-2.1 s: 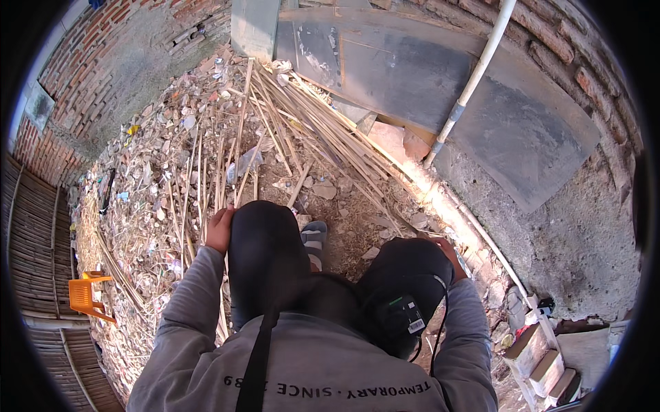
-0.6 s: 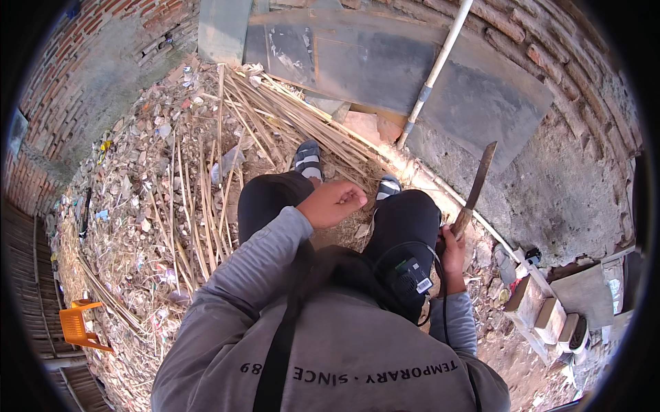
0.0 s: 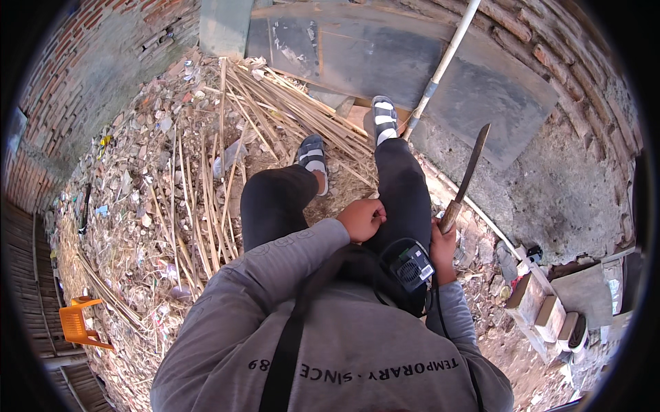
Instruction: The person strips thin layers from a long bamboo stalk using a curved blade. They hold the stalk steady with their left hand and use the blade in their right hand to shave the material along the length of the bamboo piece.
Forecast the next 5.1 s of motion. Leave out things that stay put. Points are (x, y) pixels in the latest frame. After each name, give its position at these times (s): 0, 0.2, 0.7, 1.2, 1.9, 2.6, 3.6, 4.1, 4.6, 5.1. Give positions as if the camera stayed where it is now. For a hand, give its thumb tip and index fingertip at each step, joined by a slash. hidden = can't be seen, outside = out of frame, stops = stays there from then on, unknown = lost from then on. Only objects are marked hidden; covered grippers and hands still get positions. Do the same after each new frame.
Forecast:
curved machete with wooden handle: (466, 180) (457, 176) (449, 178) (507, 198) (503, 170) (427, 107) (401, 129) (398, 133) (392, 134) (404, 107)
long bamboo strip: hidden hidden hidden hidden hidden hidden (253, 110) (253, 110) (251, 113) (225, 131)
left hand: (382, 221)/(381, 214) (376, 218)/(374, 211) (371, 225)/(372, 220) (399, 238)/(402, 239) (386, 252)/(387, 246) (369, 209)/(373, 210) (275, 139)/(276, 141) (278, 139)/(279, 141) (268, 144)/(268, 148) (219, 171)/(223, 176)
right hand: (432, 220)/(436, 219) (426, 219)/(429, 218) (426, 228)/(430, 222) (467, 233)/(472, 231) (455, 215)/(462, 208) (435, 167)/(435, 161) (418, 181)/(415, 173) (418, 182)/(419, 178) (421, 169)/(414, 175) (415, 160)/(406, 149)

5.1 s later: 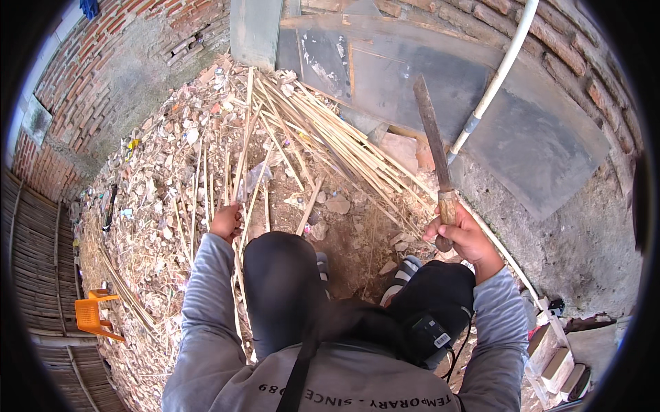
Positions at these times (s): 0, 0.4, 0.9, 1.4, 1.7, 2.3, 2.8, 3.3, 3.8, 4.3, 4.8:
curved machete with wooden handle: (437, 154) (396, 144) (390, 100) (321, 186) (324, 197) (329, 204) (327, 206) (337, 185) (330, 183) (330, 208) (339, 191)
long bamboo strip: (242, 160) (225, 155) (268, 123) (344, 208) (346, 217) (323, 193) (321, 192) (338, 204) stops
left hand: (235, 203)/(239, 208) (203, 284)/(213, 285) (222, 279)/(235, 297) (246, 331)/(247, 338) (250, 336)/(246, 337) (246, 317)/(245, 323) (248, 312)/(244, 316) (249, 323)/(247, 331) (247, 321)/(246, 329) (245, 320)/(242, 328) (242, 319)/(240, 327)
right hand: (443, 222)/(435, 205) (426, 211)/(418, 191) (406, 170)/(408, 150) (382, 209)/(374, 183) (386, 218)/(381, 198) (386, 219)/(384, 202) (386, 217)/(385, 201) (390, 208)/(392, 194) (390, 206)/(388, 190) (393, 205)/(386, 188) (400, 197)/(397, 183)

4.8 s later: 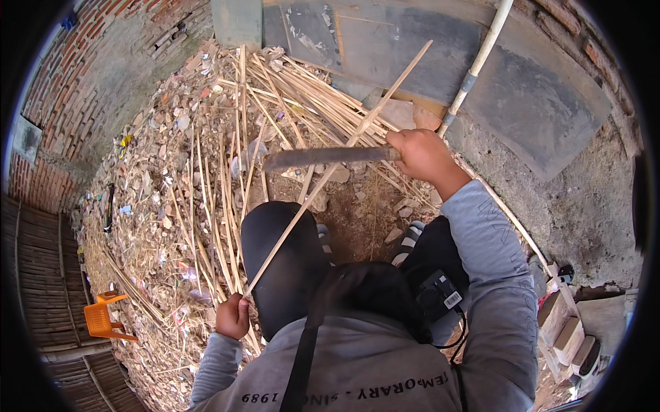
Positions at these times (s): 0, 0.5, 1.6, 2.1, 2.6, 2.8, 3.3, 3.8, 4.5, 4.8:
curved machete with wooden handle: (337, 154) (342, 124) (326, 182) (328, 179) (345, 144) (339, 149) (331, 141) (328, 166) (334, 151) (340, 151)
long bamboo strip: (333, 167) (320, 162) (330, 168) (329, 173) (328, 174) (327, 173) (321, 168) (328, 172) stops
left hand: (246, 298)/(245, 307) (245, 299)/(242, 308) (247, 297)/(246, 311) (242, 302)/(241, 316) (240, 298)/(245, 295) (250, 293)/(251, 293) (252, 288)/(250, 300) (250, 293)/(249, 306) stops
right hand: (401, 156)/(397, 142) (400, 152)/(398, 140) (394, 168)/(386, 156) (395, 159)/(389, 150) (407, 151)/(405, 142) (404, 153)/(400, 144) (397, 153)/(395, 142) (390, 159)/(386, 149) (400, 153)/(395, 139) (406, 156)/(400, 143)

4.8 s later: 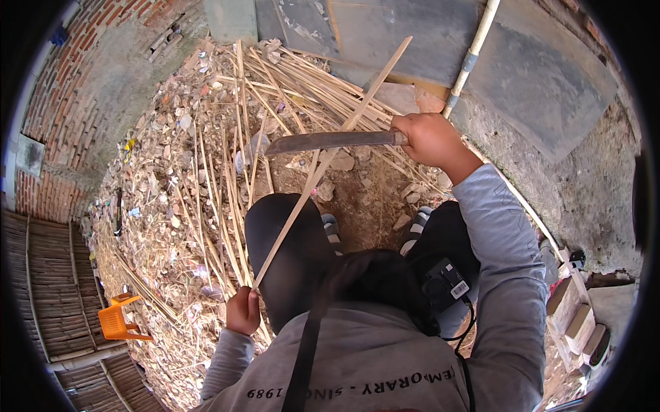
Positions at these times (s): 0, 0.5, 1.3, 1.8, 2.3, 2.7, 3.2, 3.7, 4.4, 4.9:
curved machete with wooden handle: (339, 139) (327, 160) (328, 141) (338, 139) (325, 160) (329, 162) (323, 170) (341, 124) (327, 164) (331, 149)
right hand: (408, 140)/(401, 127) (398, 151)/(385, 134) (397, 149)/(388, 137) (404, 148)/(397, 133) (395, 157)/(385, 143) (394, 156)/(382, 142) (391, 158)/(380, 147) (401, 147)/(391, 133) (394, 153)/(383, 140) (400, 145)/(390, 132)

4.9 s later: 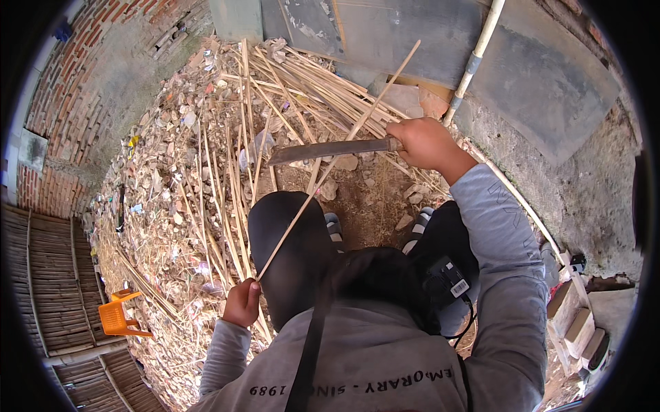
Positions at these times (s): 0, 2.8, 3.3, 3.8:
curved machete with wooden handle: (337, 147) (351, 130) (349, 131) (343, 127)
long bamboo strip: (335, 159) (339, 195) (338, 198) (331, 198)

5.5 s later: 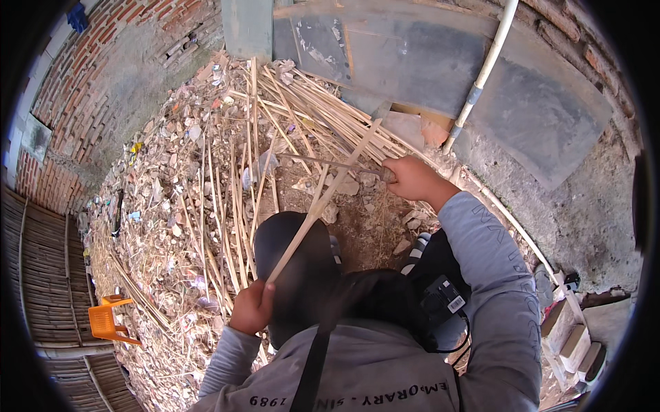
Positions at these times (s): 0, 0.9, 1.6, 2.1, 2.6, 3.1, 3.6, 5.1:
curved machete with wooden handle: (339, 165) (339, 141) (351, 149) (332, 175) (379, 130) (327, 173) (355, 153) (332, 182)
long bamboo strip: (325, 200) (337, 174) (357, 187) (352, 181) (350, 181) (347, 179) (345, 180) (327, 205)
left hand: (270, 284)/(263, 295) (282, 269)/(277, 283) (291, 267)/(279, 276) (290, 268)/(280, 277) (289, 265)/(280, 274) (285, 265)/(276, 278) (283, 273)/(275, 281) (263, 296)/(258, 303)
right hand: (388, 187)/(385, 174) (392, 174)/(389, 159) (404, 174)/(398, 158) (395, 179)/(391, 166) (410, 163)/(409, 151) (394, 177)/(390, 162) (412, 174)/(409, 160) (391, 190)/(387, 178)

